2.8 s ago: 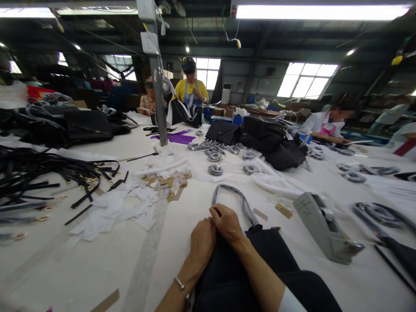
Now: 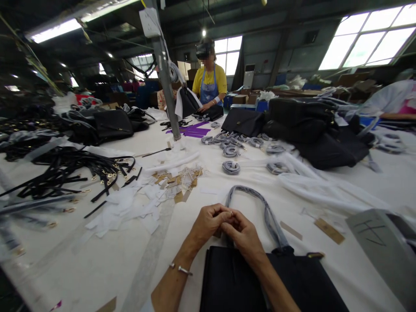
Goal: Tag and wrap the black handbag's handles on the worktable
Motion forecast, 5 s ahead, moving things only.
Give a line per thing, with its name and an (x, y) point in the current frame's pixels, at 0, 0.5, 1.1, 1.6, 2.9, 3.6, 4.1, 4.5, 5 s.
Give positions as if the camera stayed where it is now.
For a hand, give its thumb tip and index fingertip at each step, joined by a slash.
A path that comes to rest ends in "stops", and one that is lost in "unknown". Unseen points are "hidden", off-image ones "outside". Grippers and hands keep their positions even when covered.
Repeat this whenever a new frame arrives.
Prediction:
black handbag with grey handles: (266, 277) (266, 277) (266, 277) (266, 277) (270, 299) outside stops
brown paper hang tag with string: (222, 220) (218, 217) (225, 220) (235, 225) (227, 223) (227, 231) (225, 230) (227, 228) (227, 218)
left hand: (230, 215)/(231, 215) (215, 207)/(216, 205) (226, 217)/(228, 214) (236, 231)/(237, 235) (235, 233)/(235, 228) (224, 233)/(223, 234) (224, 221)/(222, 223) (225, 222)/(228, 223) (227, 226)/(227, 215)
right hand: (224, 223)/(223, 212) (244, 212)/(243, 217) (228, 221)/(227, 223) (248, 213)/(244, 213) (238, 231)/(230, 235) (240, 240)/(240, 232) (233, 243)/(225, 225) (225, 233)/(232, 239) (231, 222)/(235, 230)

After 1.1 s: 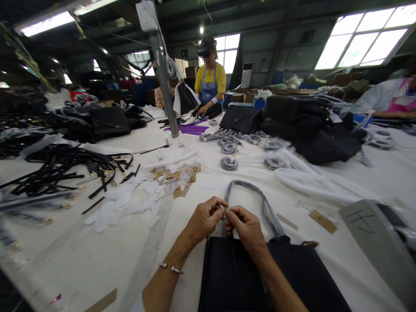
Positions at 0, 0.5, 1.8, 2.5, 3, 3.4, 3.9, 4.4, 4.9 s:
black handbag with grey handles: (266, 271) (266, 271) (266, 286) (268, 298) stops
brown paper hang tag with string: (224, 212) (226, 240) (222, 232) (222, 247) (222, 242) (224, 237) (224, 228) (216, 219) (225, 250)
left hand: (225, 209)/(227, 207) (234, 222)/(235, 226) (233, 224)/(233, 220) (223, 224)/(221, 225) (223, 213)/(220, 215) (223, 214)/(226, 215) (225, 217)/(225, 207) (214, 200)/(212, 204) (225, 225)/(218, 226)
right hand: (227, 213)/(225, 215) (245, 204)/(242, 205) (236, 223)/(229, 226) (238, 229)/(238, 223) (231, 232)/(223, 217) (223, 224)/(230, 231) (230, 213)/(233, 222) (235, 210)/(233, 208) (228, 227)/(224, 223)

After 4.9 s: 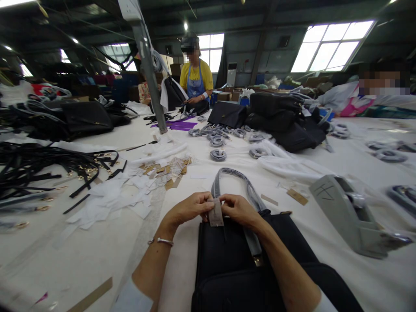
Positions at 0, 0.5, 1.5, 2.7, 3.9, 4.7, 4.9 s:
black handbag with grey handles: (254, 257) (254, 257) (254, 257) (260, 290) (253, 288) (256, 283) (258, 286)
brown paper hang tag with string: (216, 213) (219, 216) (213, 224) (196, 287) stops
left hand: (215, 204)/(210, 208) (218, 206)/(212, 210) (218, 212)/(213, 212) (217, 206)/(212, 207) (201, 228)/(196, 236) (196, 241)/(185, 233) (191, 252)/(182, 235)
right hand: (219, 208)/(215, 206) (220, 203)/(225, 213) (221, 199)/(223, 205) outside/(320, 285) (280, 258)/(280, 253) (347, 295)/(331, 293) (361, 310)/(336, 292)

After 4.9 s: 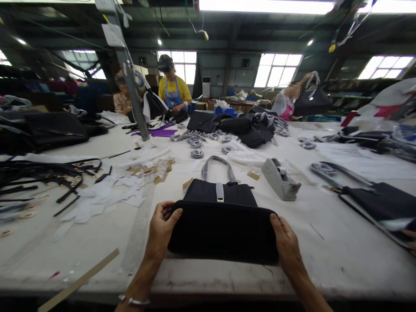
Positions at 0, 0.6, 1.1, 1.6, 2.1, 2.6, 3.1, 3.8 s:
left hand: (181, 208)/(173, 204) (171, 201)/(177, 210) (196, 194)/(198, 194) (191, 200)/(189, 194) (168, 203)/(178, 210) (187, 224)/(187, 222) (183, 215)/(177, 203) (185, 206)/(183, 207)
right hand: (271, 216)/(266, 217) (277, 213)/(269, 213) (262, 193)/(245, 195) (287, 213)/(270, 211) (273, 232)/(271, 219) (271, 230)/(266, 219) (268, 228)/(265, 220) (265, 214)/(264, 221)

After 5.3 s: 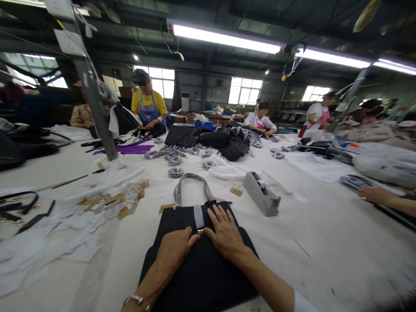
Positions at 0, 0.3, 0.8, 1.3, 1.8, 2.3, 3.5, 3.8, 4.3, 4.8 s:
black handbag with grey handles: (200, 251) (203, 248) (204, 240) (207, 237) (208, 256) stops
long white roll of wrapping: hidden hidden (220, 174) (231, 174) (209, 180) (213, 206) (211, 216) (215, 216) (217, 222) (208, 222)
left hand: (196, 236)/(190, 238) (194, 238)/(190, 240) (195, 241)/(194, 240) (197, 243)/(195, 242) (184, 217)/(186, 217) (169, 212)/(176, 217) (160, 214)/(168, 224) (155, 214)/(163, 226) (159, 212)/(163, 211) (162, 212)/(164, 215)
right hand: (205, 230)/(209, 210) (216, 220)/(216, 203) (198, 195)/(195, 187) (222, 178)/(220, 176) (200, 193)/(190, 192) (183, 233)/(174, 221) (179, 219)/(179, 215) (185, 214)/(186, 211) (187, 210)/(187, 214) (168, 219)/(170, 217)

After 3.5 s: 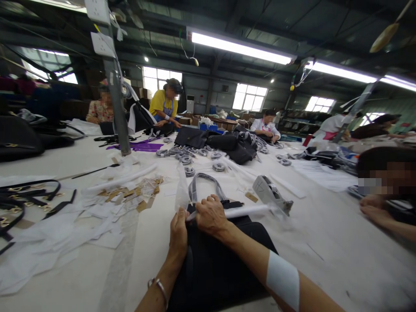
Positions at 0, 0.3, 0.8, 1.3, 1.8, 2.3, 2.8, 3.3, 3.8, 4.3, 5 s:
long white roll of wrapping: (231, 213) (235, 213) (237, 219) (229, 218) (231, 218) (247, 217) (287, 220) (308, 216) (302, 212) (235, 200) (239, 207)
left hand: (183, 207)/(189, 218) (179, 207)/(184, 219) (183, 205)/(184, 206) (184, 206)/(184, 209) (184, 207)/(183, 212) (179, 205)/(180, 211) (177, 205)/(179, 210) (180, 206)/(180, 209) (193, 210)/(192, 207) (205, 216)/(203, 204) (199, 214)/(199, 209)
right hand: (198, 214)/(197, 211) (203, 210)/(203, 208) (204, 206)/(204, 210) (189, 213)/(190, 212) (189, 212)/(192, 216) (212, 222)/(216, 220) (248, 220)/(249, 216) (257, 210)/(257, 206) (250, 200)/(251, 197) (207, 217)/(202, 210) (284, 206)/(286, 209)

